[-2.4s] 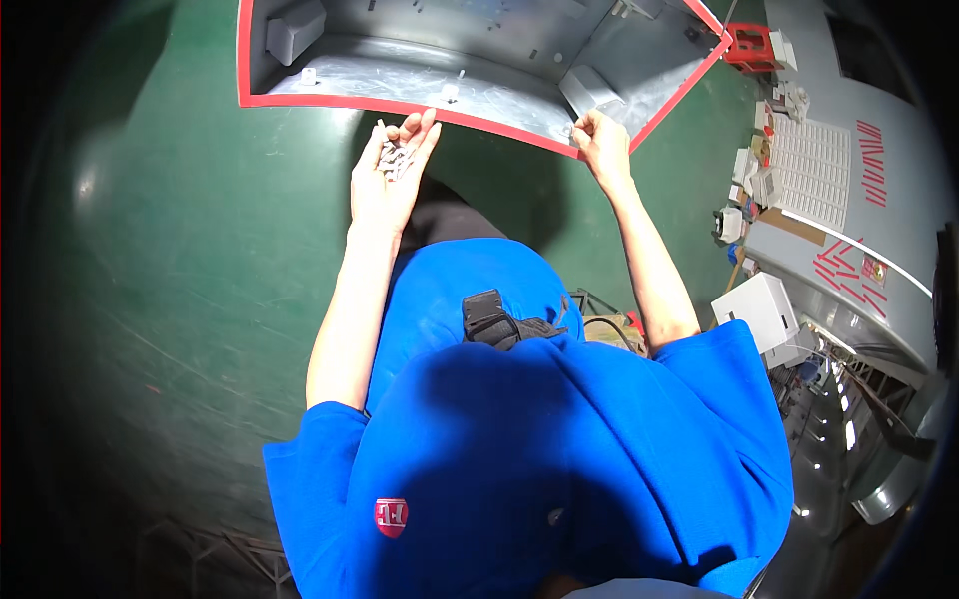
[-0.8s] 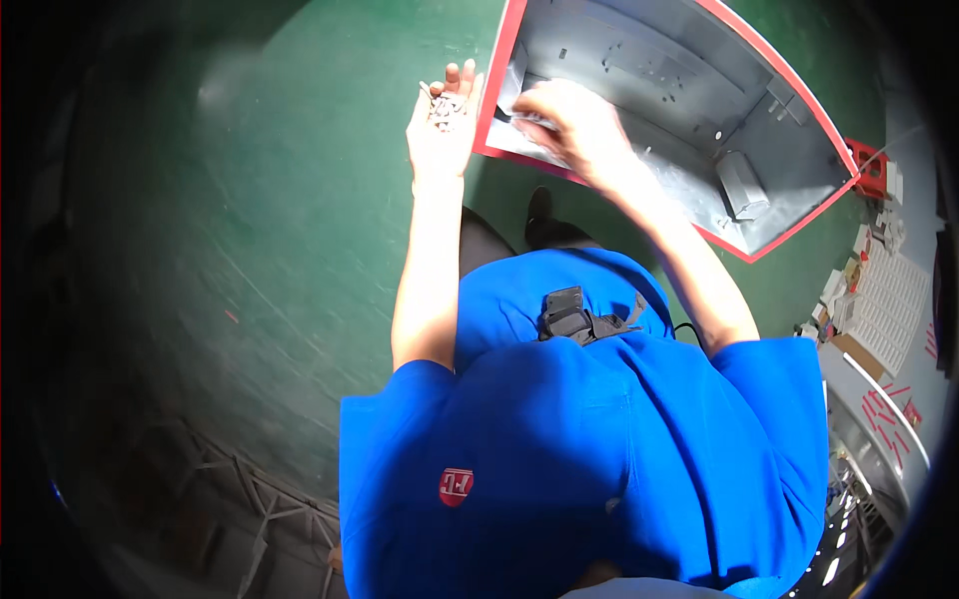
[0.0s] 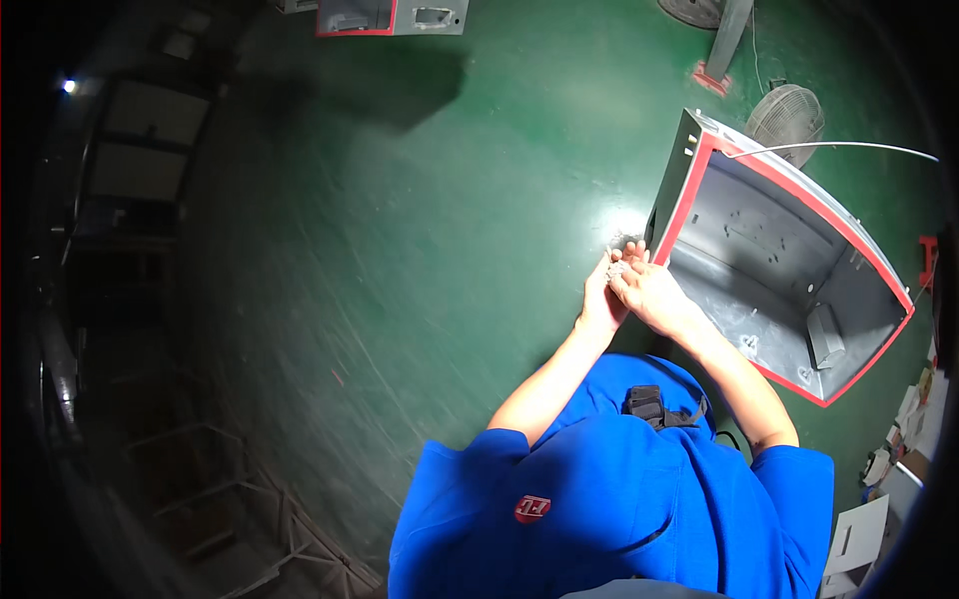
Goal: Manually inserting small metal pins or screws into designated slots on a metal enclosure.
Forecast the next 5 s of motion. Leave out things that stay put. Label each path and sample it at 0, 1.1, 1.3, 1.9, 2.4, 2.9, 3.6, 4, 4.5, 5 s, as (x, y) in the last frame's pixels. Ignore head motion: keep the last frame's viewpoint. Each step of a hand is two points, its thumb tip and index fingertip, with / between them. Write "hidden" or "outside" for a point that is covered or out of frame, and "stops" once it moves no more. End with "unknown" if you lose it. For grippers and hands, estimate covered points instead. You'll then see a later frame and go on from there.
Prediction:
handful of small grey pins: (616, 276) (611, 267) (609, 272) (610, 271) (612, 264) (618, 255) (621, 261) (612, 277) (615, 296) (621, 302)
left hand: (606, 250)/(617, 257) (602, 242)/(605, 244) (597, 246)/(602, 252) (607, 243)/(612, 253) (608, 236)/(613, 245) (612, 229)/(618, 237) (611, 237)/(623, 243) (604, 255)/(619, 259) (605, 271)/(609, 277) (612, 279)/(614, 285)
right hand: (624, 291)/(621, 281) (707, 160)/(713, 151) (701, 159)/(707, 149) (694, 168)/(709, 163) (690, 159)/(704, 152) (717, 165)/(718, 151) (637, 275)/(643, 264) (625, 283)/(631, 274) (697, 317)/(697, 309) (684, 322)/(685, 314)

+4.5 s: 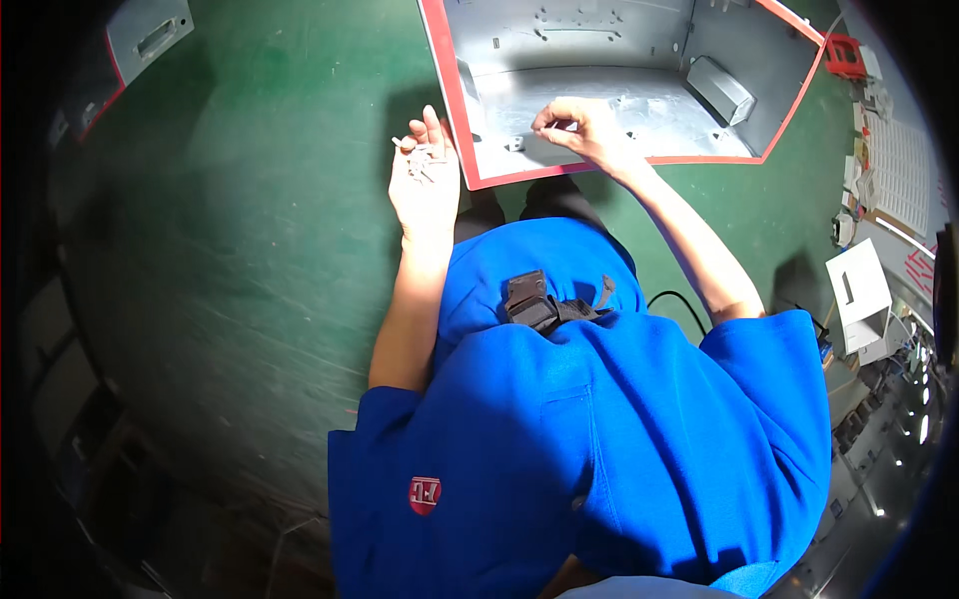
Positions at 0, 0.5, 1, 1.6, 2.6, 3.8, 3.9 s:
handful of small grey pins: (424, 163) (437, 166) (438, 170) (451, 183) (576, 203) (574, 189) (573, 188)
left hand: (398, 144)/(402, 148) (411, 148)/(414, 154) (412, 149)/(416, 158) (423, 167)/(430, 174) (556, 185)/(568, 171) (566, 172)/(584, 165) (565, 172)/(583, 166)
right hand: (540, 133)/(535, 124) (533, 145)/(529, 137) (527, 144)/(522, 136) (550, 169)/(568, 156) (607, 217)/(604, 203) (592, 208)/(591, 200) (591, 208)/(590, 201)

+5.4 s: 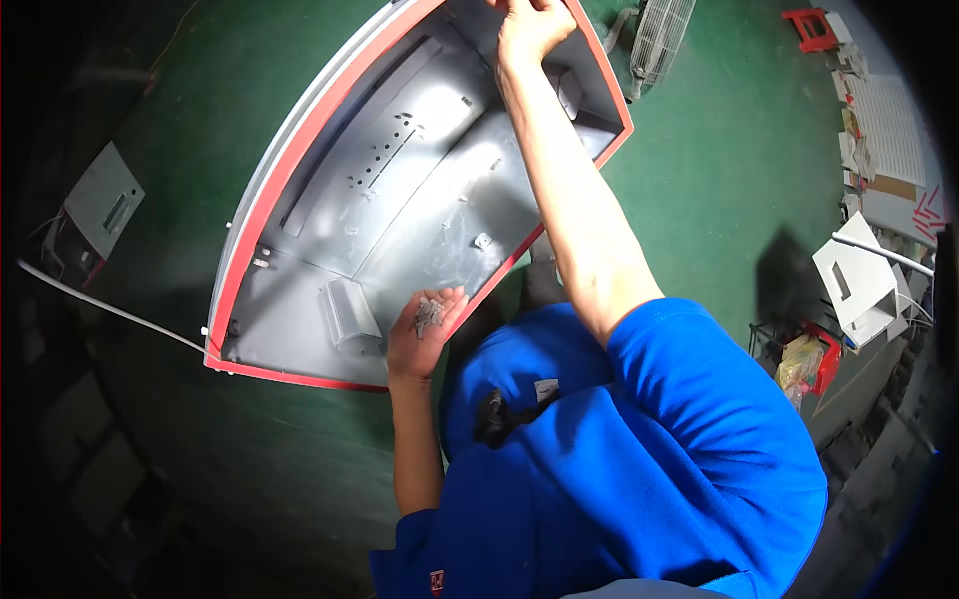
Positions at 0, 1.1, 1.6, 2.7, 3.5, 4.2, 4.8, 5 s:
handful of small grey pins: (429, 314) (426, 319) (426, 318) (416, 308) (395, 297) (409, 312) (433, 329) (439, 332)
left hand: (414, 296)/(430, 298) (417, 296)/(429, 305) (416, 297)/(432, 303) (391, 303)/(398, 288) (373, 285)/(389, 254) (385, 303)/(401, 269) (407, 323)/(417, 291) (411, 326)/(419, 294)
right hand: outside outside outside (419, 290)/(401, 289) (437, 97)/(432, 93) (432, 105)/(426, 102) (410, 119)/(407, 115) (402, 122)/(399, 117)

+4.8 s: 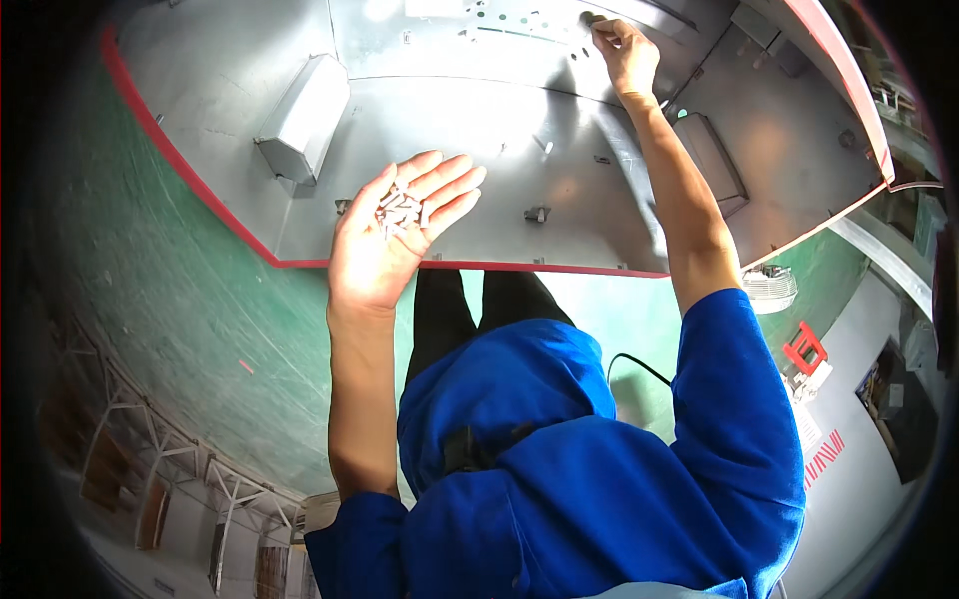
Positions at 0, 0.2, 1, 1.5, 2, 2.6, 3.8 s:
handful of small grey pins: (400, 210) (401, 219) (407, 169) (398, 142) (403, 174) (414, 202) (390, 155)
left hand: (383, 170)/(436, 155) (380, 177)/(433, 160) (386, 132)/(439, 106) (389, 104)/(443, 90) (399, 138)/(452, 129) (405, 163)/(460, 156) (379, 122)/(434, 93)
right hand: (593, 33)/(596, 28) (588, 26)/(593, 21) (450, 198)/(437, 164) (484, 85)/(480, 72) (499, 15)/(505, 17) (480, 9)/(482, 12) (412, 166)/(419, 143)

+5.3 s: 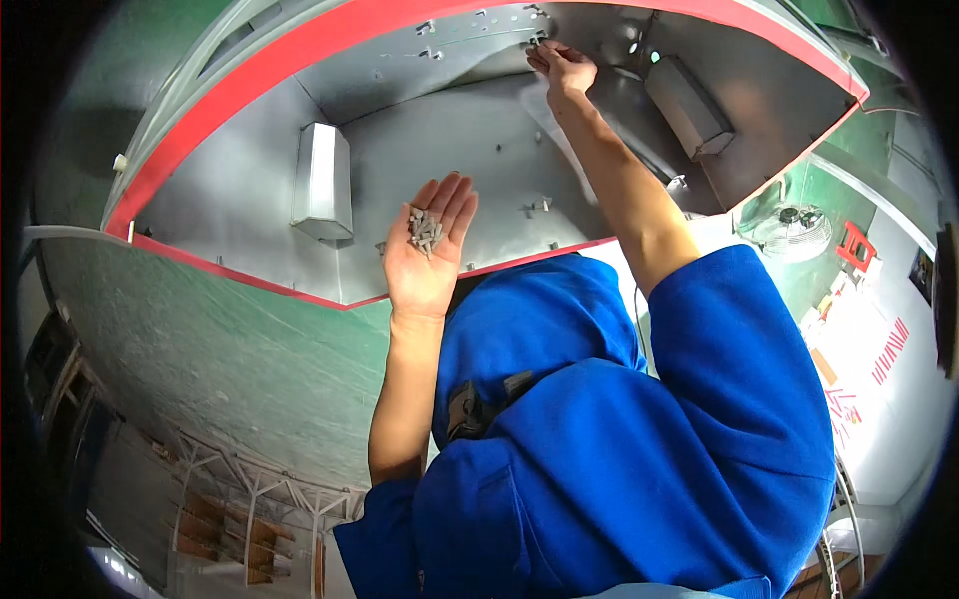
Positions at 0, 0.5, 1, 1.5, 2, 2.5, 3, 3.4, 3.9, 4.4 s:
handful of small grey pins: (424, 231) (424, 228) (420, 233) (418, 222) (424, 236) (423, 250) stops
left hand: (404, 206)/(435, 179) (402, 207)/(431, 182) (396, 214)/(422, 186) (392, 206)/(415, 170) (403, 212)/(431, 192) (403, 227)/(430, 218) (404, 221)/(435, 213) (405, 221)/(432, 217) (401, 225)/(424, 218) (397, 225)/(424, 211)
right hand: (542, 46)/(544, 44) (539, 26)/(537, 28) (533, 22)/(526, 27) (493, 90)/(487, 92) (457, 247)/(447, 240) (464, 80)/(464, 80) (464, 70)/(466, 67) (459, 75)/(462, 75) (448, 74)/(449, 76) (445, 74)/(444, 73)

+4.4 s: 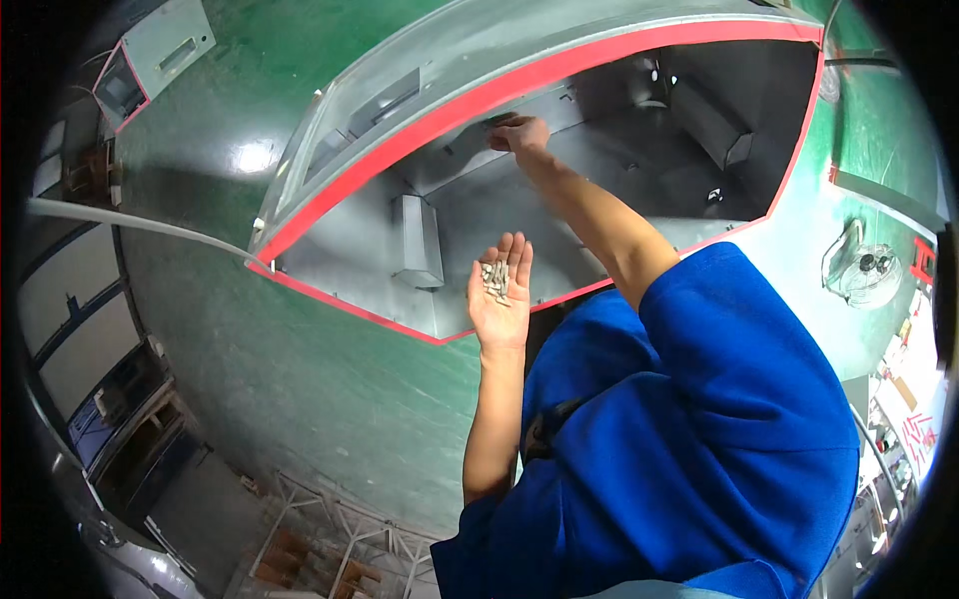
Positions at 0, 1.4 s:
left hand: (473, 265)/(493, 250) (486, 244)/(508, 242)
right hand: (497, 128)/(495, 127) (542, 105)/(532, 110)

